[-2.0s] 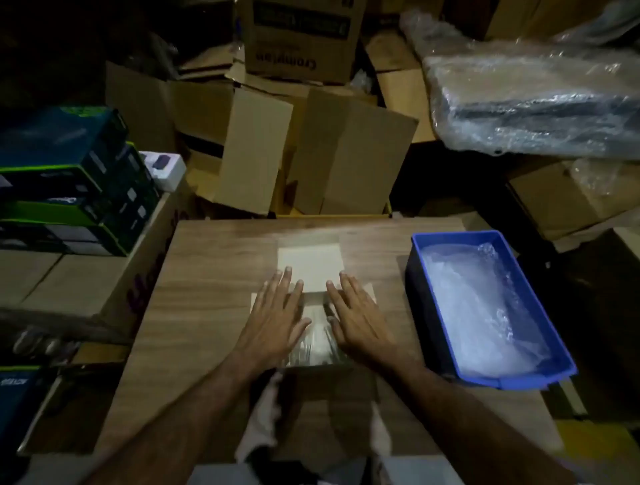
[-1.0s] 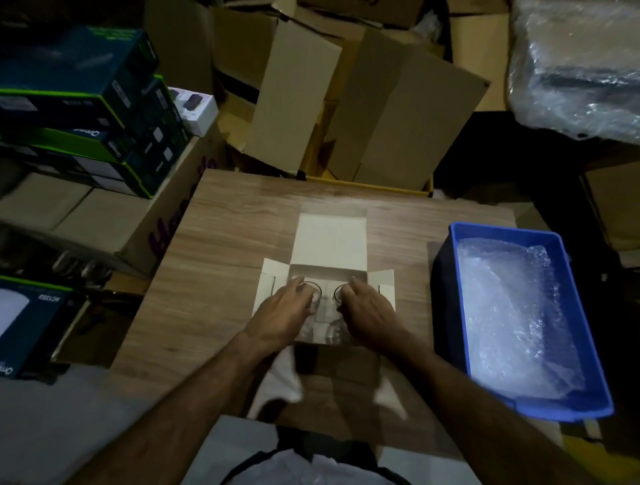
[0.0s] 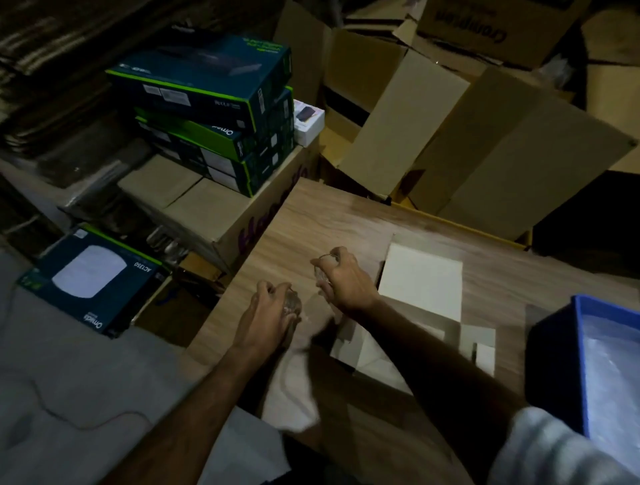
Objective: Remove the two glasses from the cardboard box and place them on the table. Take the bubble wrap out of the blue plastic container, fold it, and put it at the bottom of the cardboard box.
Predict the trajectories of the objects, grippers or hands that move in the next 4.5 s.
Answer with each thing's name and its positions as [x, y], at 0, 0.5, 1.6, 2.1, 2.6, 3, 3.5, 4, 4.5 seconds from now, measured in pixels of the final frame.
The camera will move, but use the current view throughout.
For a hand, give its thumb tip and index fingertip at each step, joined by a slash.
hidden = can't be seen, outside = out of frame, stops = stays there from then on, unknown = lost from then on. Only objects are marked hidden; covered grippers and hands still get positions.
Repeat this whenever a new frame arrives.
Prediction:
bubble wrap sheet: [615, 390] [615, 390] [615, 390] [615, 411] outside outside outside outside [622, 370]
left hand: [293, 313]/[289, 283] [301, 310]/[283, 276] [625, 422]/[622, 366] [570, 400]/[595, 357] [572, 391]/[591, 358] [588, 403]/[598, 362] [589, 409]/[594, 360] outside [584, 350]/outside
right hand: [319, 281]/[314, 258] [316, 285]/[318, 256] outside [608, 458]/[589, 435] [574, 453]/[588, 409] [616, 453]/[607, 419] outside outside outside

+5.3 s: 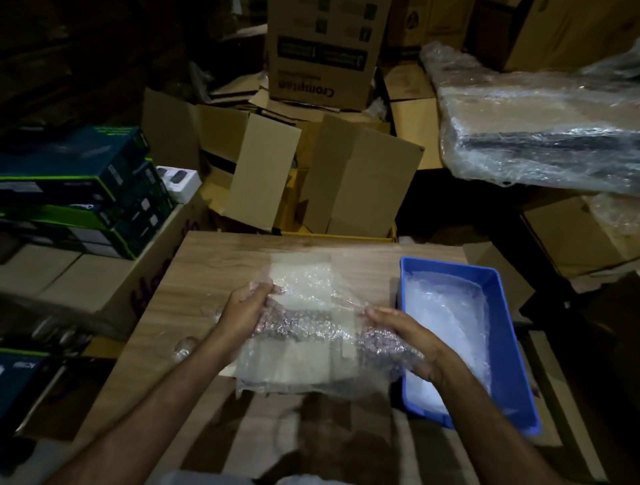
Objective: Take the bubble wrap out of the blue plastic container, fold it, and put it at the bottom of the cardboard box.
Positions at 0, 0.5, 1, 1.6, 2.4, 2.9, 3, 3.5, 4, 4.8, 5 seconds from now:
bubble wrap sheet: [315, 330] [311, 338] [308, 331] [301, 342] [313, 349] [293, 367] [294, 362] [291, 364] [288, 349] [291, 350] [293, 350]
left hand: [270, 282]/[282, 293] [267, 368]/[274, 346] [287, 334]/[288, 320] [258, 325]/[250, 288] [292, 350]/[300, 337] [267, 327]/[281, 330] [265, 328]/[278, 330] [269, 366]/[256, 315] [265, 328]/[258, 316] [273, 357]/[282, 335] [278, 353]/[282, 334]
right hand: [361, 315]/[351, 318] [351, 310]/[356, 302] [363, 310]/[352, 298] [350, 338]/[356, 302] [335, 287]/[329, 301] [311, 329]/[315, 328] [316, 332]/[329, 316] [306, 347]/[304, 340] [299, 337]/[320, 311] [301, 360]/[302, 337] [303, 363]/[305, 346]

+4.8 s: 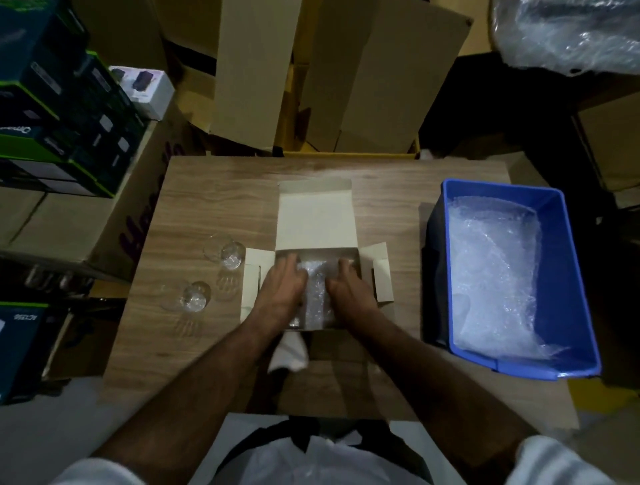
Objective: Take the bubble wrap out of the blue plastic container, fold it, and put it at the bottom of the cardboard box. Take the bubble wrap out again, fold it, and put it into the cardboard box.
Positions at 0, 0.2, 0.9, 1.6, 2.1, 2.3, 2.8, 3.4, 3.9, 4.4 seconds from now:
bubble wrap sheet: [495, 278] [495, 278] [495, 278] [495, 278] [489, 270] [498, 270] [500, 271] [518, 277] [489, 278] [499, 279]
left hand: [295, 301]/[303, 278] [301, 297]/[302, 275] [310, 312]/[312, 289] [475, 294]/[463, 260] [459, 288]/[468, 246] [454, 285]/[463, 246] [458, 285]/[455, 249] [495, 268]/[515, 264] [483, 277]/[484, 238] [484, 282]/[487, 237]
right hand: [327, 303]/[326, 277] [329, 306]/[329, 287] [338, 306]/[334, 274] [480, 330]/[499, 290] [489, 315]/[476, 305] [477, 311]/[472, 286] [502, 298]/[489, 281] [537, 333]/[522, 301] [508, 350]/[486, 313] [507, 303]/[530, 277]

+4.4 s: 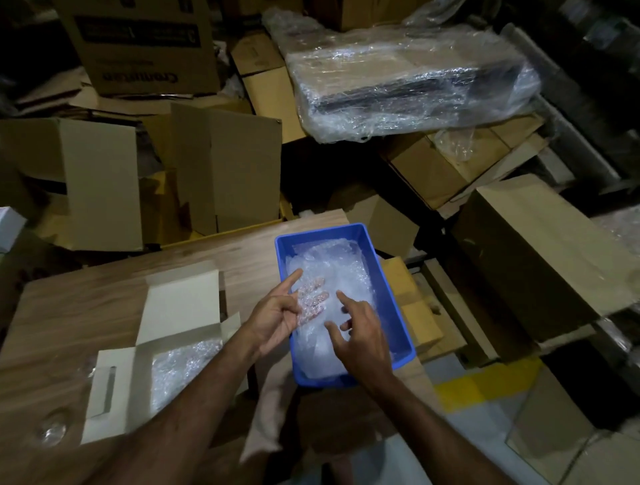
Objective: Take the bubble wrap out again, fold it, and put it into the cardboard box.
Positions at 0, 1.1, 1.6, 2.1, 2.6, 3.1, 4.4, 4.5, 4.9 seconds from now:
bubble wrap sheet: [325, 305] [199, 326] [162, 366] [126, 371] [139, 375] [147, 373] [181, 372] stops
left hand: [300, 313]/[302, 275] [139, 307]/[128, 276] [113, 373]/[103, 331] [84, 380]/[85, 352] [96, 377]/[37, 338] [116, 400]/[100, 348] [166, 396]/[169, 357] [163, 391]/[169, 354] [169, 385]/[176, 349]
right hand: [326, 324]/[337, 296] [234, 311]/[249, 285] [204, 337]/[204, 297] [165, 317]/[183, 327] [178, 347]/[213, 286] [189, 361]/[193, 321] [208, 371]/[208, 358] [211, 370]/[212, 356] [212, 377]/[214, 358]

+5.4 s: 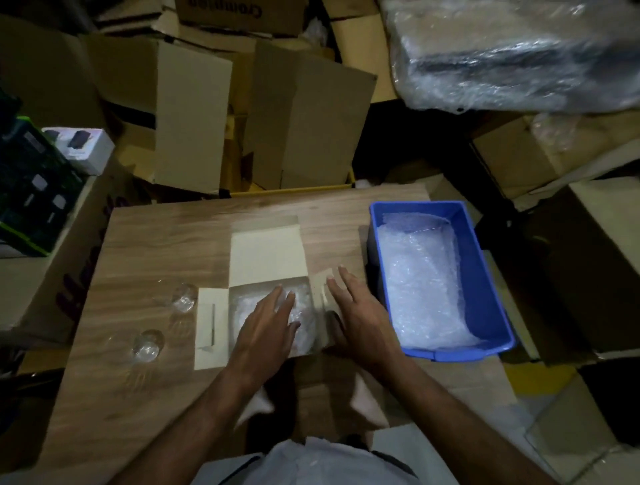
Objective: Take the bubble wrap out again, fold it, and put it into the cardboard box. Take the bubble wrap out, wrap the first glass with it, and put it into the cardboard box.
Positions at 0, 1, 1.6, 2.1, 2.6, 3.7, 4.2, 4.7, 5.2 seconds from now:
bubble wrap sheet: [424, 282] [413, 275] [425, 277] [414, 289] [332, 298] [264, 327] [269, 319] [279, 324] [276, 332]
left hand: [296, 322]/[292, 294] [392, 299]/[394, 263] [398, 295]/[405, 253] [410, 264]/[420, 254] [287, 267]/[300, 274] [245, 301]/[232, 294] [246, 291]/[219, 277] [259, 333]/[259, 312] [241, 313]/[249, 319]
right hand: [332, 315]/[333, 279] [430, 311]/[418, 307] [454, 295]/[446, 279] [450, 281]/[447, 247] [365, 239]/[342, 256] [297, 299]/[311, 313] [298, 312]/[316, 251] [299, 327]/[295, 293] [290, 319]/[295, 298]

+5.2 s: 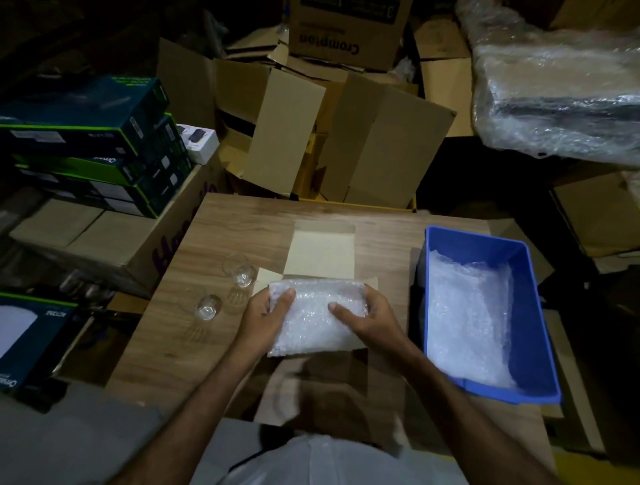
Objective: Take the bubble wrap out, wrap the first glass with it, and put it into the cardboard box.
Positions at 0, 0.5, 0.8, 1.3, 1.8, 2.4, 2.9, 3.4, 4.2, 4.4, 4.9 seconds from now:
clear drinking glass: [241, 272] [241, 272] [241, 272] [241, 272] [241, 272] [241, 272] [241, 272] [242, 266] [254, 262] [258, 264] [274, 272]
bubble wrap sheet: [316, 316] [314, 328] [310, 327] [287, 311] [253, 303] [233, 296] [241, 260] [256, 249] [269, 250] [274, 257] [281, 264]
left hand: [292, 290]/[297, 297] [292, 325]/[291, 305] [284, 325]/[290, 308] [264, 314]/[265, 284] [246, 307]/[242, 303] [225, 317]/[228, 283] [223, 281]/[213, 248] [244, 274]/[242, 254] [255, 272]/[254, 240] [259, 275]/[260, 237] [272, 281]/[280, 251]
right hand: [332, 304]/[339, 290] [340, 321]/[341, 306] [339, 320]/[335, 304] [301, 310]/[315, 282] [260, 300]/[261, 287] [237, 313]/[237, 282] [243, 254]/[247, 250] [260, 248]/[259, 239] [268, 258]/[264, 252] [281, 271]/[269, 252] [297, 268]/[292, 262]

